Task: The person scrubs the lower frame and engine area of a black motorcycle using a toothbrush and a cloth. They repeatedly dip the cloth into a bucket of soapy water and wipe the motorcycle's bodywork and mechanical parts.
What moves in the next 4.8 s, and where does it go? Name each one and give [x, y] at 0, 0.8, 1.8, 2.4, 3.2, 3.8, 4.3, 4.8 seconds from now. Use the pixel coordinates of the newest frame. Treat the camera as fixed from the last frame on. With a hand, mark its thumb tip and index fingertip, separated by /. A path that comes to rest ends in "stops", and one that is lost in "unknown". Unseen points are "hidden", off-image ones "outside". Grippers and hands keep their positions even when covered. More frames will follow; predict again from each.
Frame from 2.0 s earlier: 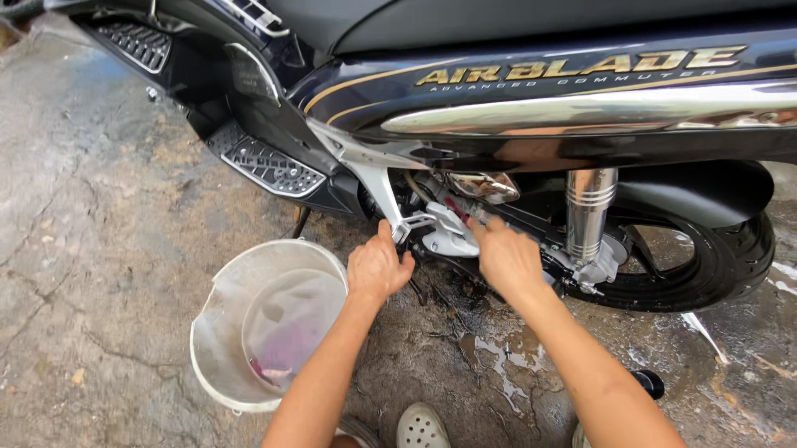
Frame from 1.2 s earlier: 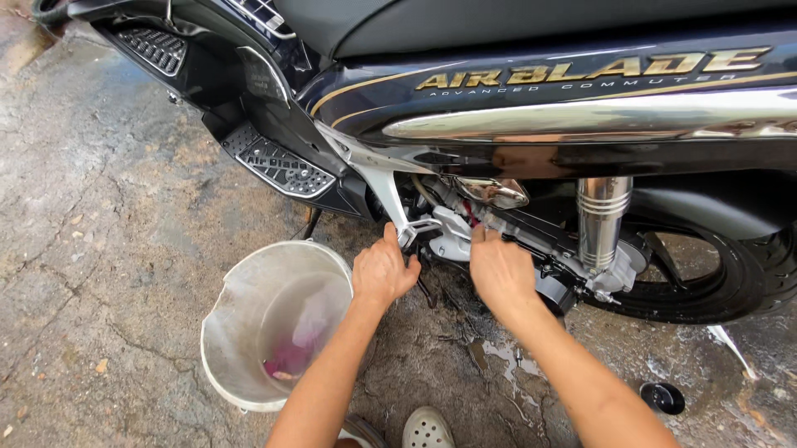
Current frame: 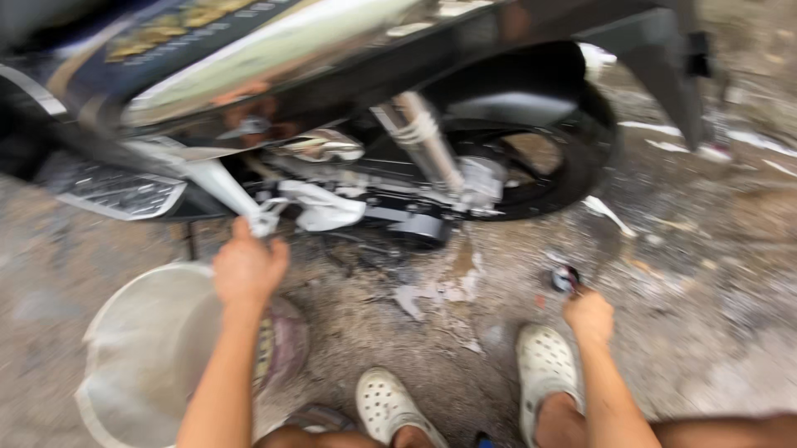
pink and white toothbrush: [573, 287] [347, 184] [355, 180] [338, 187] stops
left hand: [275, 245]/[248, 232] [292, 242]/[268, 226] [294, 245]/[260, 222] stops
right hand: [576, 300]/[574, 291] [371, 217]/[357, 198] [385, 196]/[368, 191] [355, 213]/[349, 192] [361, 209]/[349, 190] [364, 216]/[344, 193] [353, 213]/[339, 195] [361, 218]/[346, 200]

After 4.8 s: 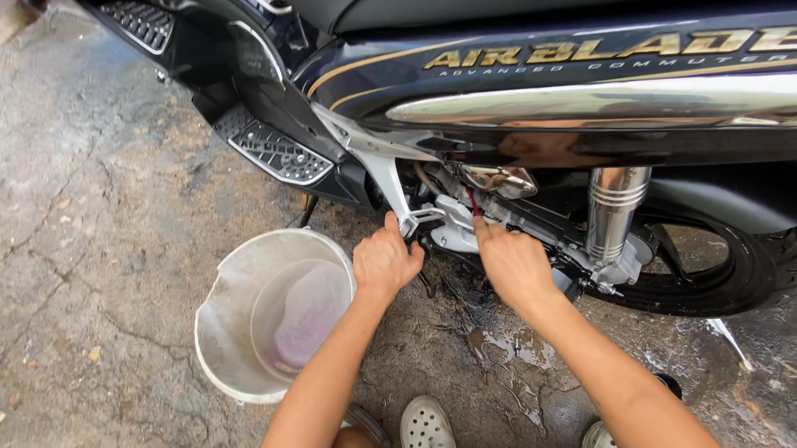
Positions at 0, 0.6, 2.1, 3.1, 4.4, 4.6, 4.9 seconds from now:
right hand: [495, 247]/[483, 225] [496, 236]/[486, 214] [485, 251]/[486, 232] [486, 244]/[486, 235] [492, 248]/[490, 235] [482, 228]/[482, 231] [500, 242]/[488, 214]

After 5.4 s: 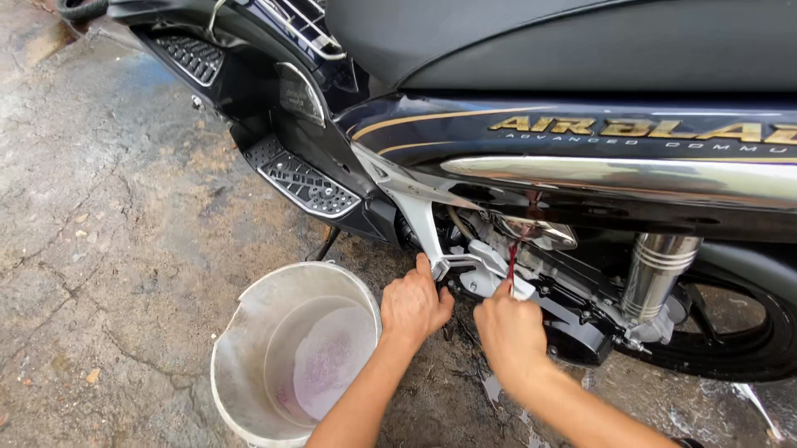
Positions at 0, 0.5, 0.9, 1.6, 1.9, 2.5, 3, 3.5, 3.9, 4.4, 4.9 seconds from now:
pink and white toothbrush: [511, 269] [562, 346] [497, 411] [519, 375] [522, 392] [531, 409] [533, 370] [540, 337] [531, 358] [584, 357] [565, 319]
magenta cloth: [319, 373] hidden hidden [334, 380] [442, 255] [504, 229] [310, 278] [319, 397] [337, 373] stops
left hand: [444, 286]/[420, 261] [320, 250]/[340, 267] [348, 373]/[335, 362] [355, 336]/[352, 352] [469, 300]/[450, 229] [489, 234]/[493, 223] [313, 268]/[323, 268] [335, 378]/[320, 379] [408, 319]/[401, 311] [546, 391]/[527, 366] [545, 383]/[548, 345]
right hand: [503, 303]/[510, 271] [556, 368]/[550, 359] [525, 436]/[530, 427] [536, 401]/[538, 389] [536, 417]/[539, 408] [551, 436]/[552, 425] [558, 403]/[548, 386] [560, 366]/[552, 352] [552, 388]/[537, 358] [601, 399]/[593, 371] [584, 352]/[572, 327]

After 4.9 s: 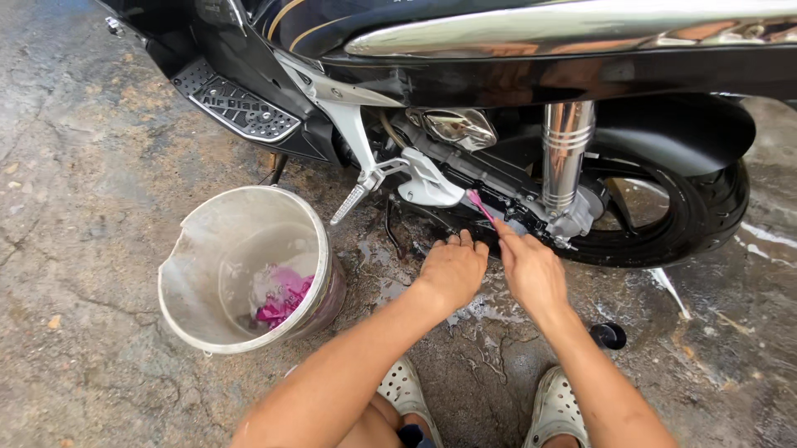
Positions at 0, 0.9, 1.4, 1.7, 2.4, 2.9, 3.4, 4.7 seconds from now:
pink and white toothbrush: [489, 217] [499, 215] [481, 203] [501, 216] [495, 211] [493, 216] [477, 206] hidden
left hand: [472, 276]/[477, 244] [460, 278]/[480, 244] [470, 284]/[480, 246] [470, 284]/[480, 247] [472, 284]/[481, 249] [471, 283]/[479, 248] [471, 235]/[472, 242] [480, 248]/[475, 246]
right hand: [504, 244]/[495, 224] [511, 245]/[507, 224] [498, 234]/[489, 206] [520, 243]/[508, 227] [510, 234]/[503, 220] [501, 247]/[496, 224] [489, 239]/[481, 219] unknown

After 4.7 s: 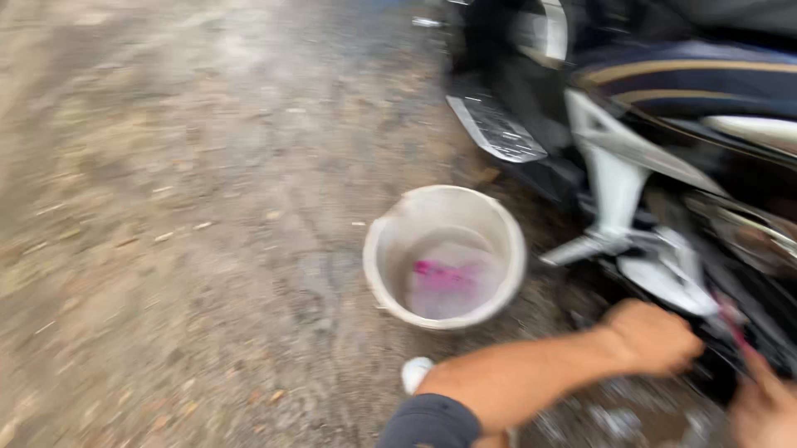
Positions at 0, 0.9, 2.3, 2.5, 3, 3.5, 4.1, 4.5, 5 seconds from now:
pink and white toothbrush: hidden [729, 354] [678, 308] [674, 310] [666, 319] [689, 316] [664, 313] [666, 300] [685, 311]
left hand: [685, 367]/[674, 361] [664, 365]/[661, 341] [663, 310]/[637, 306] [662, 314]/[634, 311] [656, 328]/[631, 323] [663, 328]/[654, 323] [646, 322]/[627, 318] [655, 305]/[631, 306] [668, 316]/[644, 315]

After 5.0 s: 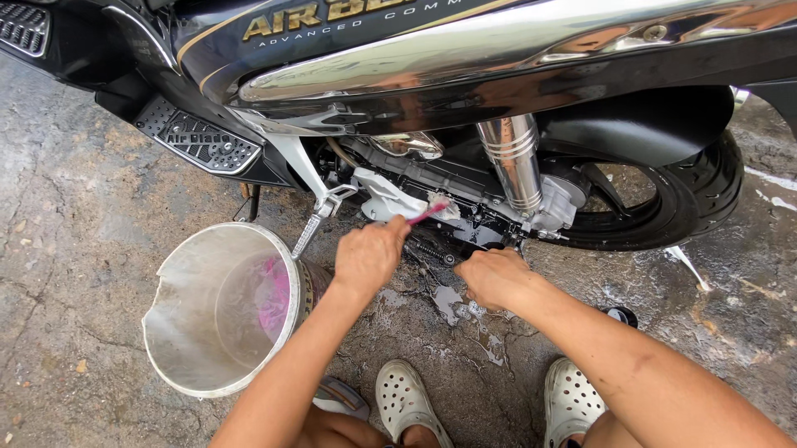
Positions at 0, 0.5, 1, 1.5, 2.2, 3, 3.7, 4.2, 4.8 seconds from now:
left hand: [405, 233]/[398, 239] [404, 239]/[396, 248] [403, 247]/[397, 252] [398, 235]/[391, 240] [394, 234]/[386, 240] [397, 232]/[391, 232] [410, 235]/[412, 254] [412, 237]/[402, 249] [405, 229]/[394, 235]

